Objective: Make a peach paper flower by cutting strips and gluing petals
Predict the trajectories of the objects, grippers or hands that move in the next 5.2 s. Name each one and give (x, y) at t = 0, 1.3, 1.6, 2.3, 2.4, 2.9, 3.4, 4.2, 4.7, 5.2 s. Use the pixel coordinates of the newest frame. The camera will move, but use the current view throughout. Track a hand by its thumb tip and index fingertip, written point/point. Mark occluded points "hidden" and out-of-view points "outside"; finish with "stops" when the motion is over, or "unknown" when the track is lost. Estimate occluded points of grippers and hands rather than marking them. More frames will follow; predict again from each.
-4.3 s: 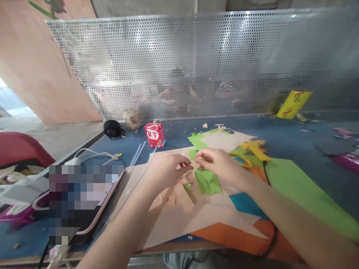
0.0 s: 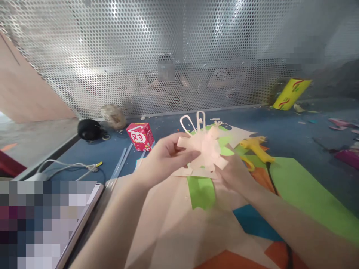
peach paper flower: (203, 152) (194, 170) (194, 176) (194, 182) (195, 180) (196, 182) (195, 179) (196, 183) stops
short peach paper strip: (213, 134) (206, 148) (201, 154) (202, 155) (203, 153) (204, 151) (203, 150) (204, 152) (201, 154) (201, 151)
left hand: (199, 152)/(195, 149) (187, 175)/(186, 178) (195, 176)/(187, 175) (197, 173)/(193, 173) (197, 173)/(193, 173) (197, 172)/(193, 174) (196, 167)/(188, 173) (197, 170)/(192, 172) stops
right hand: (204, 158)/(204, 143) (205, 156)/(209, 140) (200, 162)/(204, 144) (204, 157)/(206, 143) (205, 156)/(207, 142) (207, 156)/(209, 143) (206, 157)/(208, 143) (204, 158)/(206, 144) (202, 161)/(204, 146) (215, 149)/(213, 140)

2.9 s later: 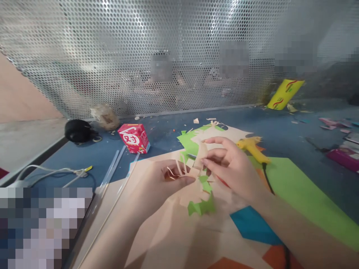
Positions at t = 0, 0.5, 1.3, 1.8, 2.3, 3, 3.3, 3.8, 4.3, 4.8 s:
peach paper flower: (192, 187) (191, 184) (194, 187) (192, 189) (192, 188) (190, 186) (191, 187) (190, 186) (191, 186) (186, 177)
short peach paper strip: (201, 154) (200, 153) (200, 156) (198, 157) (197, 155) (196, 161) (196, 162) (196, 162) (197, 162) (189, 156)
left hand: (194, 176)/(189, 178) (192, 171)/(183, 178) (193, 175)/(188, 176) (194, 177)/(189, 177) (193, 175)/(187, 178) (191, 175)/(186, 178) (194, 175)/(185, 178) (193, 176)/(187, 174) (193, 176)/(182, 178) (190, 168)/(178, 171)
right hand: (203, 159)/(205, 145) (202, 161)/(204, 145) (200, 162)/(202, 147) (198, 165)/(200, 149) (212, 152)/(209, 143) (202, 162)/(196, 159) (201, 161)/(193, 159) (202, 160)/(191, 160) (202, 160)/(193, 158) (198, 164)/(192, 155)

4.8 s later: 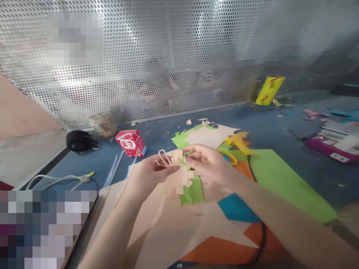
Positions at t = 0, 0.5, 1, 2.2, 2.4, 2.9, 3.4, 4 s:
peach paper flower: (178, 173) (178, 167) (178, 175) (173, 194) stops
short peach paper strip: (177, 155) (181, 154) (181, 158) (172, 158) (168, 157) (156, 148) (152, 145) (155, 146)
yellow hot glue gun: (238, 142) (238, 142) (238, 142) (232, 141) (232, 141) (211, 130) (193, 161) (192, 160)
left hand: (179, 165)/(171, 169) (178, 163)/(172, 164) (179, 168)/(175, 167) (172, 160)/(167, 156) (168, 156)/(163, 154) (154, 149)/(152, 153) (151, 148)/(148, 152) (154, 149)/(151, 152)
right hand: (185, 160)/(181, 154) (184, 163)/(182, 150) (184, 160)/(182, 155) (238, 145)/(243, 139) (236, 148)/(241, 139) (214, 144)/(209, 139) (204, 171)/(202, 173) (201, 171)/(193, 170)

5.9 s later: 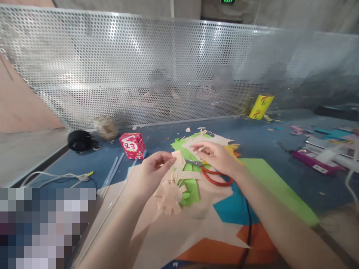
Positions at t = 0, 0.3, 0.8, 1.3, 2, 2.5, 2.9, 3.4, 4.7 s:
peach paper flower: (171, 195) (171, 195) (171, 195) (171, 195) (174, 193) (177, 177) (176, 174) (180, 175) (180, 173)
short peach paper strip: (178, 158) (183, 162) (184, 162) (190, 164) (189, 161) (193, 152) (205, 140) (200, 146) (199, 143)
left hand: (174, 158)/(172, 160) (180, 164)/(178, 162) (184, 168)/(178, 159) (176, 172)/(168, 166) (173, 191)/(168, 187) (175, 176)/(174, 161) (175, 172)/(172, 173) (179, 173)/(176, 173) (176, 169)/(173, 168)
right hand: (197, 152)/(191, 146) (192, 164)/(182, 158) (189, 157)/(190, 166) (192, 157)/(193, 158) (191, 156)/(195, 158) (198, 149)/(204, 151) (201, 148)/(206, 149) (196, 156)/(202, 150) (199, 149)/(202, 149)

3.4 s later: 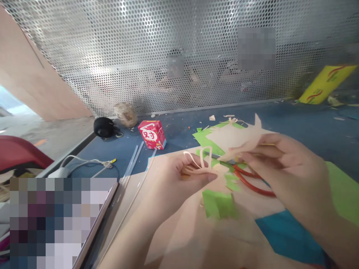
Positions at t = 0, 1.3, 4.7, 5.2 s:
short peach paper strip: (247, 140) (243, 135) (254, 138) (249, 141)
left hand: (212, 175)/(206, 174) (209, 169)/(203, 166) unknown
right hand: (240, 154)/(250, 147) (243, 144)/(248, 144) (243, 155)/(254, 158) (240, 158)/(249, 162)

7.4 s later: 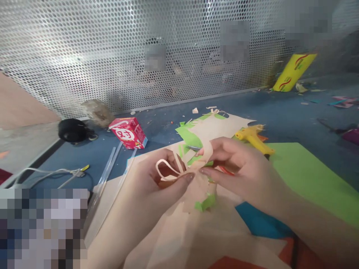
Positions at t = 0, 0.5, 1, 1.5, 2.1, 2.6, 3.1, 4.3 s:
short peach paper strip: (206, 149) (202, 154) (202, 154) (200, 146) (204, 146) (203, 144) (201, 142) (207, 148)
left hand: (193, 173)/(180, 178) (189, 174)/(186, 157) (193, 173)/(186, 154) (192, 168)/(178, 145) (196, 172)/(188, 151) (196, 161)/(176, 134) (195, 157)/(169, 132) (201, 166)/(184, 144)
right hand: (205, 170)/(206, 160) (196, 170)/(194, 160) (195, 171)/(193, 162) (197, 166)/(198, 164) (199, 162)/(200, 165) (197, 163)/(202, 167) (198, 165)/(199, 169) (198, 163)/(198, 167)

